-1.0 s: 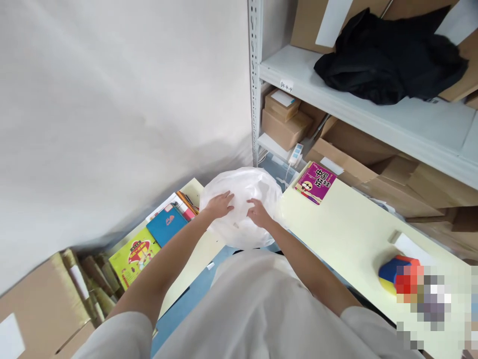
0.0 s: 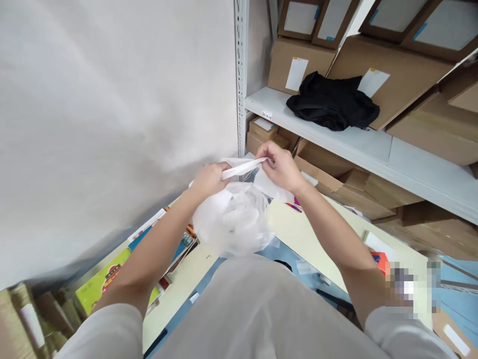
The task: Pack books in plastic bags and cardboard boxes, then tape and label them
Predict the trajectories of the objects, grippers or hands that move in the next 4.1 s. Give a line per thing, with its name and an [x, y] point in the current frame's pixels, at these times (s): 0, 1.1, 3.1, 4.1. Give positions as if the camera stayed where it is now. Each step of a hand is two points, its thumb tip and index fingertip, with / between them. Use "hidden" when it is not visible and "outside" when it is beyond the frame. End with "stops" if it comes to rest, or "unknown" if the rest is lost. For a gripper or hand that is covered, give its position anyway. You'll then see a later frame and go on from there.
white foam wrapping sheet: [242, 170] [296, 229] [283, 231] [283, 231]
purple-covered books: [296, 204] [296, 204] [324, 206] [331, 251]
left hand: [226, 184]/[231, 177] [285, 199]/[286, 191] [314, 206]/[314, 200] [326, 265]/[325, 250]
right hand: [267, 163]/[259, 160] [353, 253]/[352, 246] [338, 220]/[340, 213] [346, 267]/[347, 264]

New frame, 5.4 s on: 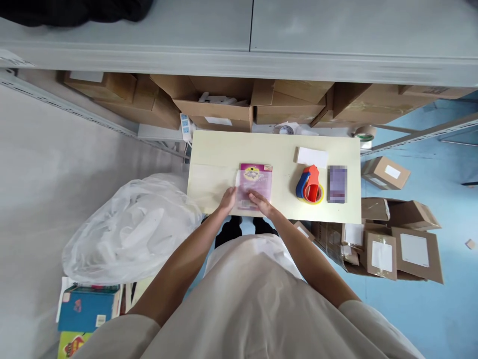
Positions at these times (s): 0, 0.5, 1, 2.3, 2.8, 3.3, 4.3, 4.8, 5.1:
white foam wrapping sheet: [235, 188] [240, 189] [272, 188] [260, 185] [237, 193] [231, 186] [211, 155] stops
purple-covered books: [255, 187] [255, 188] [287, 188] [259, 182] [235, 190] [230, 184] [211, 152] stops
left hand: [238, 186]/[238, 188] [242, 188]/[242, 189] [279, 198]/[279, 195] [256, 195]/[255, 191] unknown
right hand: [249, 195]/[247, 191] [264, 199]/[269, 190] [291, 204]/[296, 197] [263, 206]/[268, 196] [244, 208]/[252, 196] [242, 204]/[244, 193] [254, 223]/[258, 215] [242, 212]/[239, 206] [239, 214]/[236, 209]

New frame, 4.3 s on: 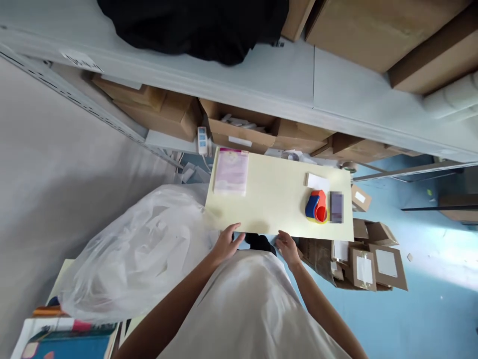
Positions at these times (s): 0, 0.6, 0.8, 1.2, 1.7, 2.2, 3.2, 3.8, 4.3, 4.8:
left hand: [243, 233]/[242, 224] [237, 238]/[234, 227] [238, 264]/[232, 251] [214, 335]/[205, 320] outside outside outside unknown
right hand: [276, 240]/[277, 232] [270, 229]/[265, 223] [266, 231]/[261, 226] [238, 260]/[234, 253] outside outside outside unknown

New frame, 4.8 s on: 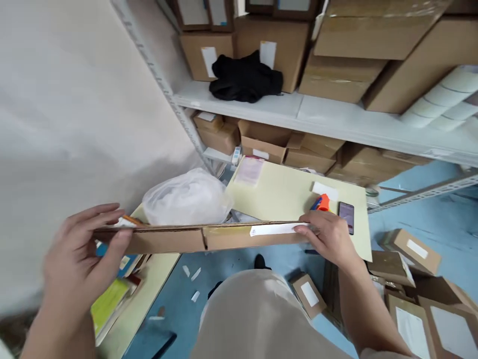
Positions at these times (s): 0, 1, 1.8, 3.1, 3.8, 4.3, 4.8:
cardboard box with white labels: [205, 237] [261, 173] [276, 176] [274, 175] [277, 180] [279, 180] [275, 181]
right hand: [298, 225]/[299, 223] [308, 174]/[314, 179] [315, 174]/[318, 178] [325, 165]/[323, 167] [333, 167]/[333, 168] [331, 167]/[330, 167] [303, 178]/[302, 184]

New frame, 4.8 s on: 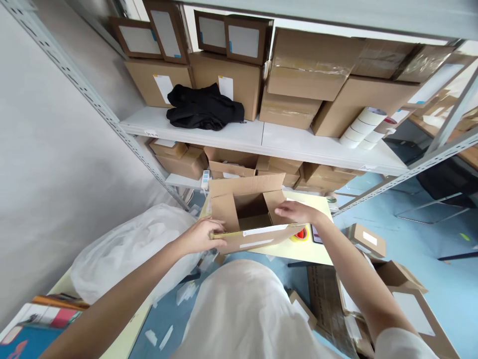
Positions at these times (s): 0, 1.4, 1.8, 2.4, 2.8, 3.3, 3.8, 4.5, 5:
blue and orange tape dispenser: [300, 234] [300, 234] [300, 234] [300, 234] [300, 234] [300, 234] [300, 234] [300, 234] [304, 219]
left hand: [226, 241]/[225, 234] [221, 216]/[211, 194] unknown

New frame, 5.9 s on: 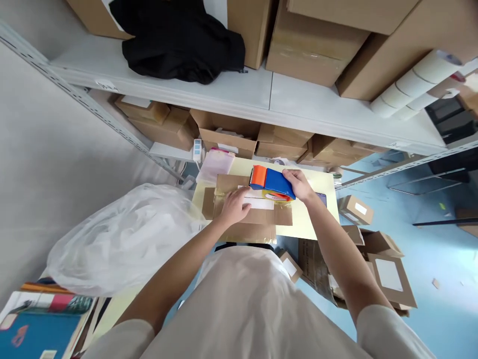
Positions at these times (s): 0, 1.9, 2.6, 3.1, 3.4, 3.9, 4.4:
cardboard box with white labels: [245, 204] [245, 204] [255, 201] [262, 198] stops
blue and orange tape dispenser: [272, 183] [270, 196] [329, 191] [336, 193] [340, 198] [354, 198] [331, 213]
left hand: [248, 203]/[252, 190] [218, 190]/[202, 177] unknown
right hand: [285, 170]/[291, 183] [281, 186]/[292, 197] [311, 190]/[319, 199] [314, 194]/[318, 204] [315, 198]/[321, 204] [334, 201]/[336, 206] [303, 223]/[302, 217]

